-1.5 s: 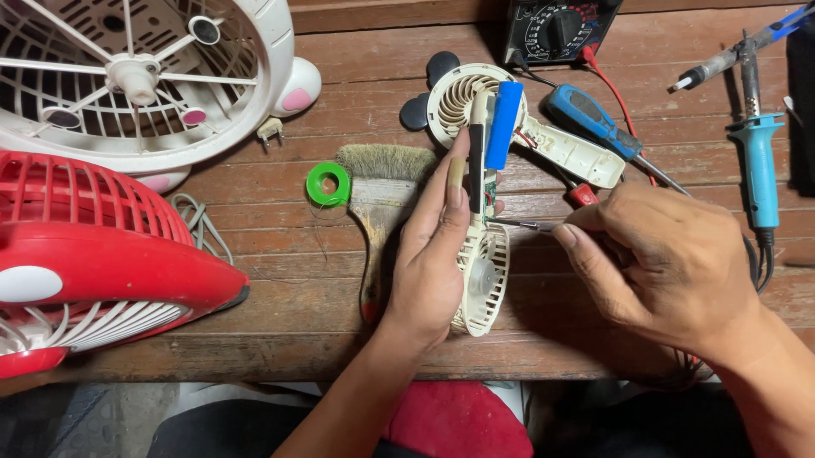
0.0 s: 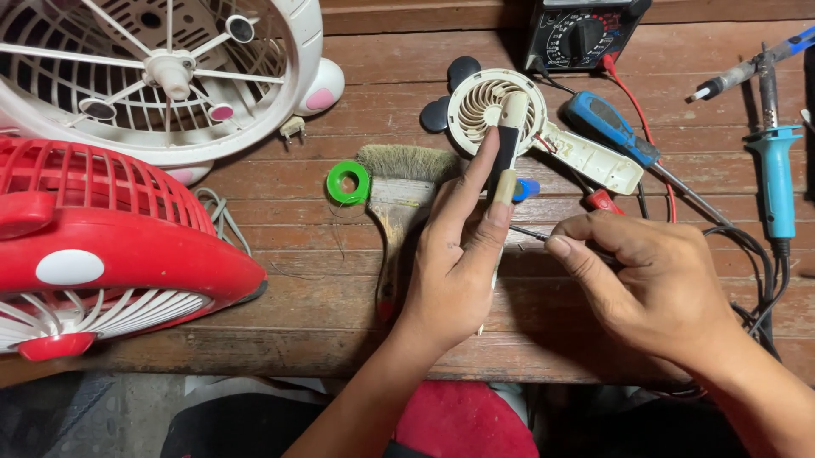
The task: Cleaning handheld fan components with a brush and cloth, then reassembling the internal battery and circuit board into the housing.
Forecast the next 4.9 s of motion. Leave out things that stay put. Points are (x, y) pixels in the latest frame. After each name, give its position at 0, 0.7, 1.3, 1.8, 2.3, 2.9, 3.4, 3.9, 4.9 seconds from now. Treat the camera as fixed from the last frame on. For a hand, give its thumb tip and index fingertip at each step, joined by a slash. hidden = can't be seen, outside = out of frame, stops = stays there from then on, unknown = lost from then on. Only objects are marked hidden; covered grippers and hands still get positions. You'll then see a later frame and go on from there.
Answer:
white handheld fan with blades and circuit board: (502, 210) (474, 221) (476, 235) (492, 253) (499, 285) (496, 315) (499, 321) (493, 323) (494, 341)
blue cylindrical battery: (523, 190) (508, 178) (504, 183) (531, 215) (555, 212) (552, 248) (540, 263) (541, 251) (549, 259)
small thin black screwdriver: (545, 238) (573, 202) (534, 203) hidden hidden (537, 200) stops
left hand: (504, 205)/(493, 137) (474, 187)/(449, 136) (460, 184)/(457, 152) (489, 203)/(493, 160) (511, 229)/(514, 192) (516, 250)/(536, 217) (536, 275)/(555, 240) (550, 286)/(562, 246) (546, 296)/(558, 283)
right hand: (563, 244)/(563, 244) (595, 214)/(596, 222) (542, 219)/(573, 222) (540, 231)/(547, 202) (579, 208)/(571, 189) (575, 241)/(561, 222) (562, 246)/(542, 231) (572, 231)/(562, 188) (551, 265)/(530, 233)

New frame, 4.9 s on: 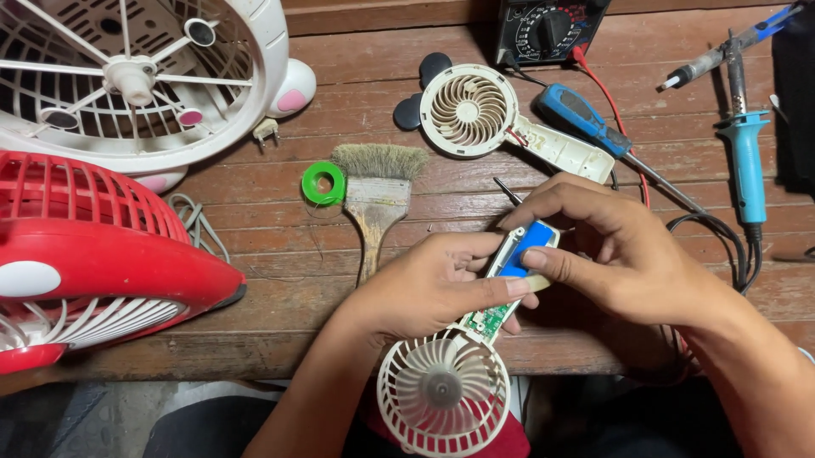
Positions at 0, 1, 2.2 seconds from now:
white handheld fan with blades and circuit board: (474, 333) (419, 185) (454, 181)
blue cylindrical battery: (526, 251) (494, 206) (506, 234)
left hand: (523, 288)/(536, 274) (457, 196)/(445, 153) (493, 206)/(495, 179)
right hand: (527, 256)/(506, 226) (529, 212)/(527, 205) (494, 265)/(512, 212)

